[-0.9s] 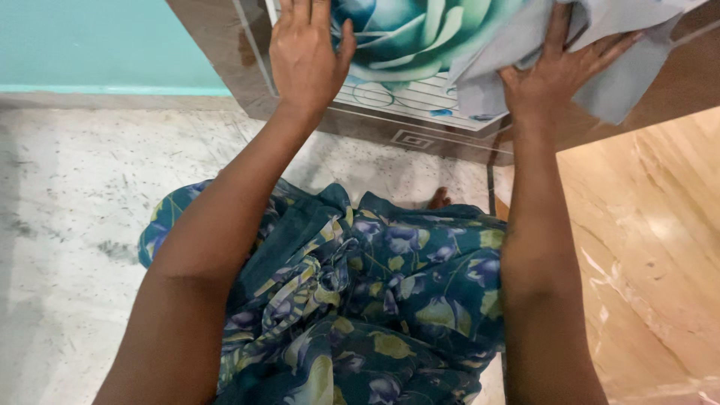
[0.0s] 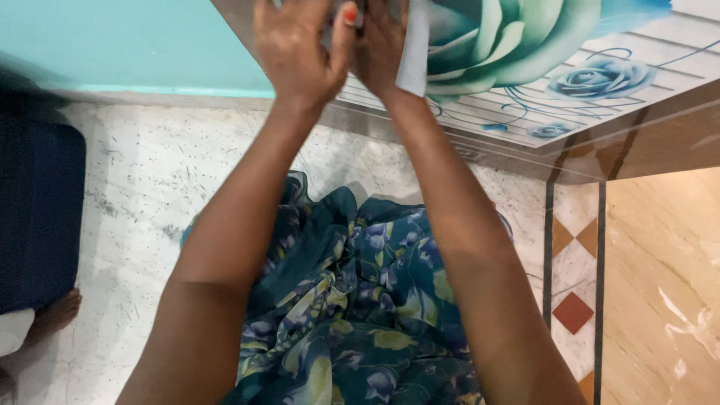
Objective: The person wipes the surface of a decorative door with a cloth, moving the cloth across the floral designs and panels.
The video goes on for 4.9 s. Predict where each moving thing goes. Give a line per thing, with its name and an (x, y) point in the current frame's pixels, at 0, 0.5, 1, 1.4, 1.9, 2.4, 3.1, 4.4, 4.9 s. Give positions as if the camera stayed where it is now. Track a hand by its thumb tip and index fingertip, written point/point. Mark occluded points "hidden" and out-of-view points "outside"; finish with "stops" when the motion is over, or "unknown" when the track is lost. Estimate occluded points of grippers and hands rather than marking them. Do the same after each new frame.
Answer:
grey cleaning cloth: (394, 43) (434, 29) (482, 12) (366, 97) outside outside (613, 138) (505, 33) (545, 16)

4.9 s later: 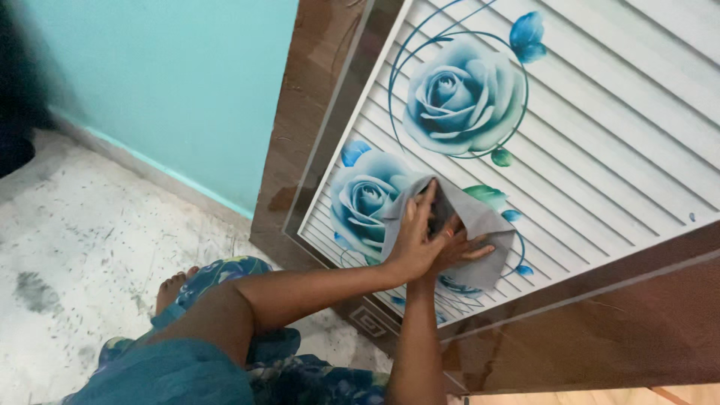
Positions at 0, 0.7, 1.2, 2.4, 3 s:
grey cleaning cloth: (448, 233) (479, 160) (490, 37) (419, 173) (394, 210)
left hand: (446, 234)/(430, 185) (523, 184)/(559, 167) (553, 23)/outside (461, 209)/(469, 158) (387, 220)/(399, 187)
right hand: (423, 214)/(464, 210) (414, 214)/(446, 202) (421, 220)/(446, 203) (411, 237)/(418, 225) (395, 217)/(416, 202)

